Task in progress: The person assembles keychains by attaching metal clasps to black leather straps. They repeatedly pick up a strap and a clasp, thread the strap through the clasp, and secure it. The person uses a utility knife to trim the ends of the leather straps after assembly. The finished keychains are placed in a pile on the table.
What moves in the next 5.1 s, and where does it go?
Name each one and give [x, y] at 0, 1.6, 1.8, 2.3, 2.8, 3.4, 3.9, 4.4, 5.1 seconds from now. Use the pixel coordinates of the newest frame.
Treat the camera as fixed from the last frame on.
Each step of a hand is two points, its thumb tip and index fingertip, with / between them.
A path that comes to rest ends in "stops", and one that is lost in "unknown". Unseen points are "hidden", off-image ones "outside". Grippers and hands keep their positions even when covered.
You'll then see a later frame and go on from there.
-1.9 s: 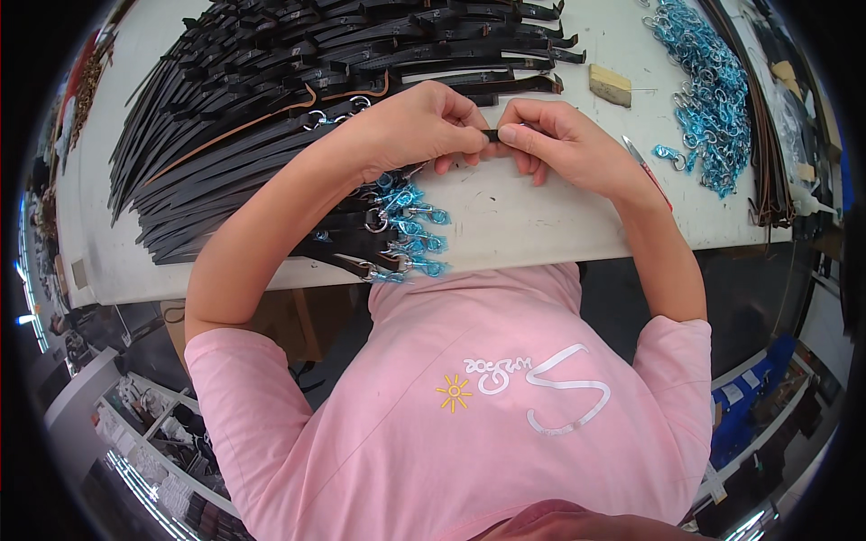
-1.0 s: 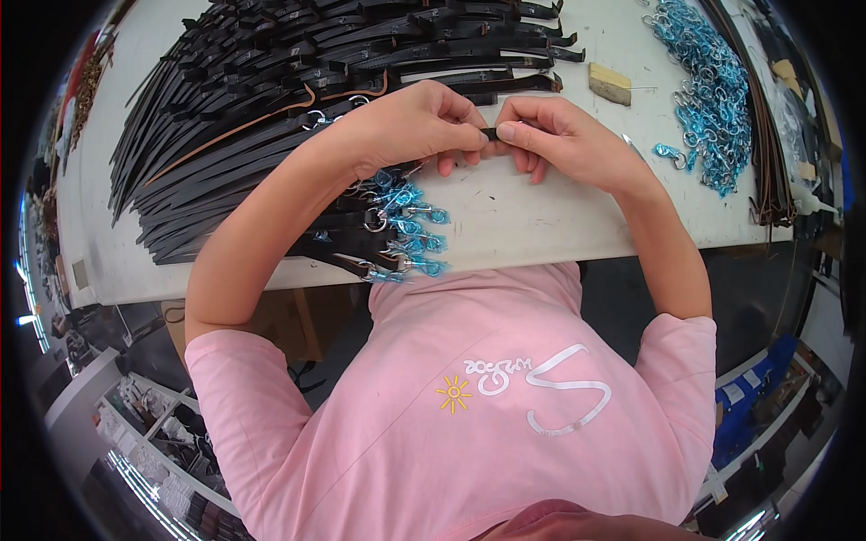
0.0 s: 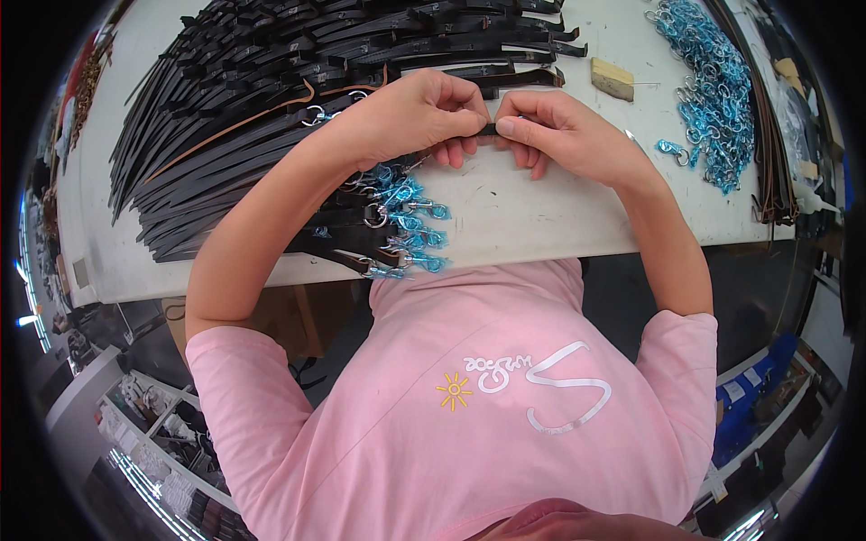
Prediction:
black leather strap: [489, 130] [482, 134] [470, 129] [476, 125] [489, 119] [435, 122] [462, 122] [480, 119] [481, 120]
left hand: [482, 127]/[480, 138] [486, 119]/[476, 140] [478, 114]/[480, 130] [479, 140]/[474, 139] [471, 134]/[472, 122] [483, 192]/[496, 182] [469, 130]/[473, 115] [476, 130]/[475, 126] [478, 128]/[475, 125]

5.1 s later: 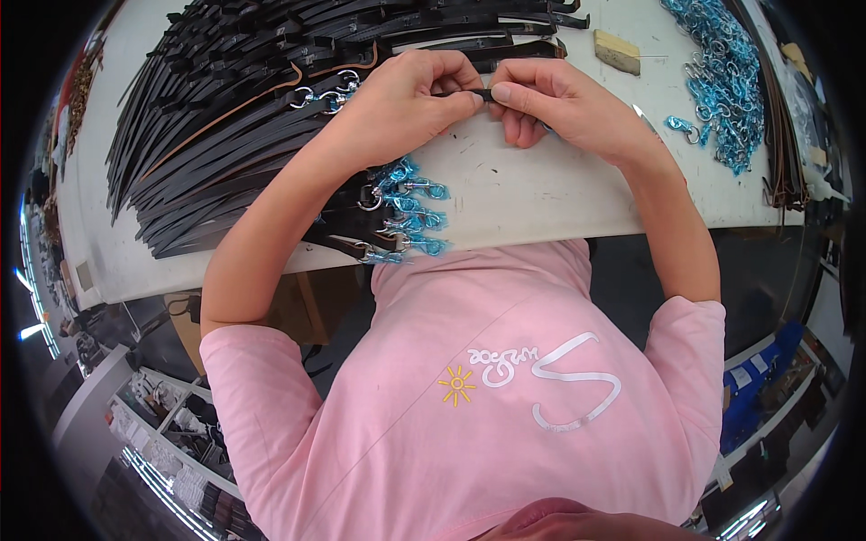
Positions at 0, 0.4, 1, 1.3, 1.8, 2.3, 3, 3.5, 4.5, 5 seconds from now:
black leather strap: [479, 95] [473, 98] [472, 97] [466, 98] [484, 96] [483, 96] [490, 98] [493, 102] [464, 99] [452, 104]
left hand: [477, 103]/[474, 100] [468, 107]/[466, 101] [470, 103]/[469, 99] [478, 107]/[475, 104] [485, 104]/[481, 106] [483, 104]/[477, 107] [486, 104]/[477, 115] [487, 105]/[478, 115] [470, 113]/[471, 91] [463, 116]/[463, 95]
right hand: [492, 88]/[499, 115] [492, 94]/[496, 111] [499, 94]/[504, 111] [501, 93]/[508, 112] [500, 92]/[505, 111] [498, 93]/[502, 109] [499, 97]/[502, 110] [499, 101]/[502, 113] [500, 95]/[499, 108] [483, 111]/[487, 113]

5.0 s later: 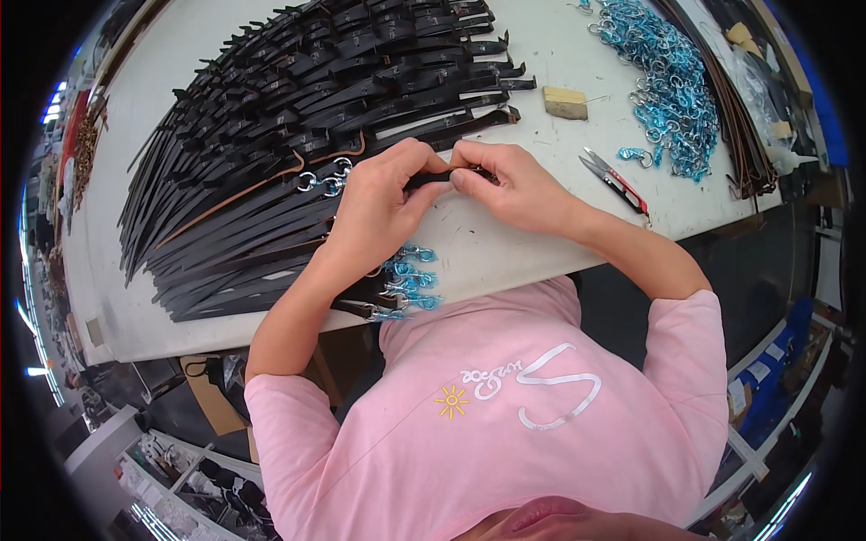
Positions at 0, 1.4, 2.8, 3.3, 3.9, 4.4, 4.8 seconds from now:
black leather strap: [430, 179] [429, 177] [459, 173] stops

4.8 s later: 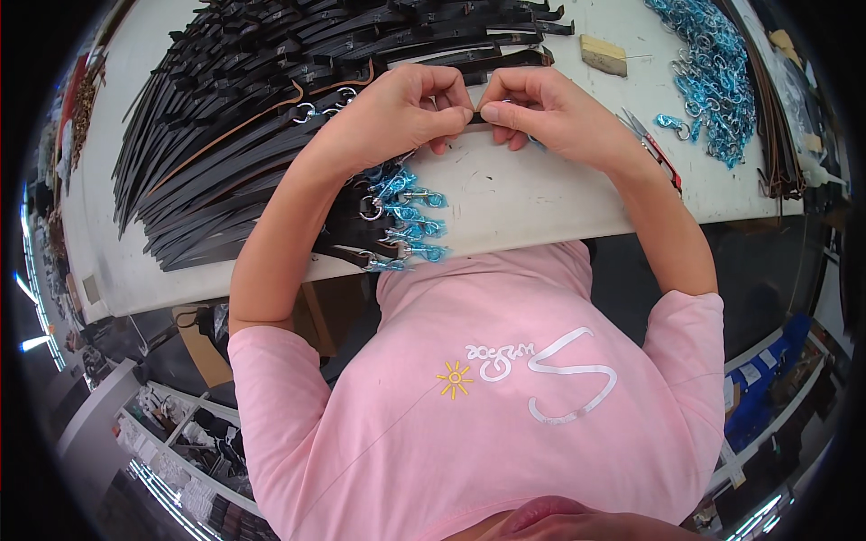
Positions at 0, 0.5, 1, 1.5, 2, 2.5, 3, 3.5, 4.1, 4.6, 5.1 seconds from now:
black leather strap: [476, 118] [478, 114] [454, 103] [477, 114] [478, 112] [478, 111] [477, 112] [476, 113] [470, 112] [475, 111] [448, 113]
blue-wrapped metal clasp with ring: [533, 139] [534, 137] [516, 89] [509, 103] stops
left hand: [468, 119]/[463, 125] [466, 114]/[464, 116] [462, 112]/[464, 99] [468, 110]/[466, 117] [467, 111]/[464, 118] [466, 111]/[465, 117] [464, 110]/[464, 118] [463, 109]/[463, 118] [458, 102]/[462, 105] [469, 102]/[459, 109] [478, 93]/[460, 117]
right hand: [483, 113]/[487, 122] [484, 109]/[486, 117] [505, 102]/[492, 91] [491, 118]/[487, 107] stops

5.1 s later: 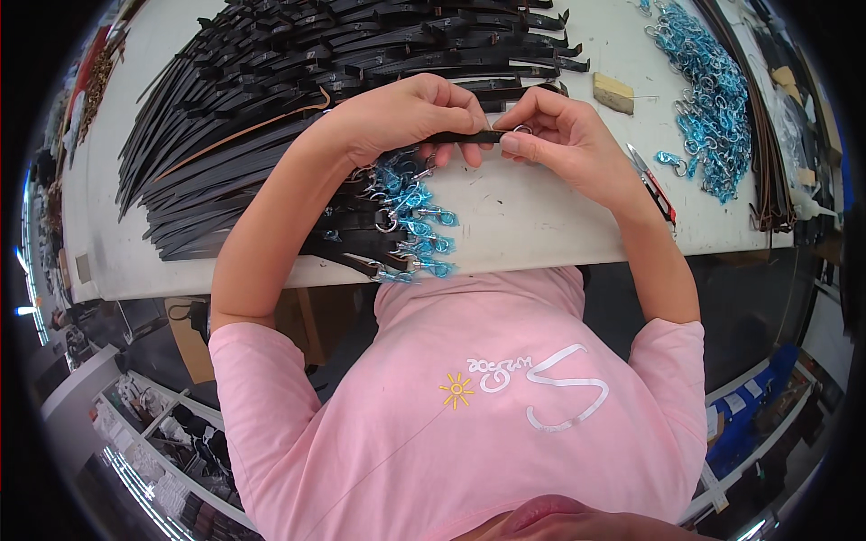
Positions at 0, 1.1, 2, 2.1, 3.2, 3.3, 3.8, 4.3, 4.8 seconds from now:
black leather strap: [467, 137] [494, 134] [477, 125] [477, 125] [475, 131] [478, 126] [481, 130] [478, 142] [473, 142]
blue-wrapped metal clasp with ring: [522, 130] [524, 125] [540, 150] [543, 150] [519, 123] [520, 120] [523, 120] [523, 137] hidden
left hand: [497, 121]/[477, 142] [475, 134]/[488, 123] [470, 143]/[472, 116] [472, 141]/[474, 116] [479, 140]/[482, 120] [478, 137]/[484, 115] [477, 140]/[481, 119] [476, 154]/[475, 132] [470, 154]/[471, 136]
right hand: [506, 143]/[501, 130] [507, 139]/[502, 128] [514, 123]/[502, 114] [515, 123]/[504, 114] [508, 133]/[504, 120] [514, 129]/[505, 115] [520, 130]/[509, 115] [507, 150]/[506, 134] [494, 153]/[494, 147]

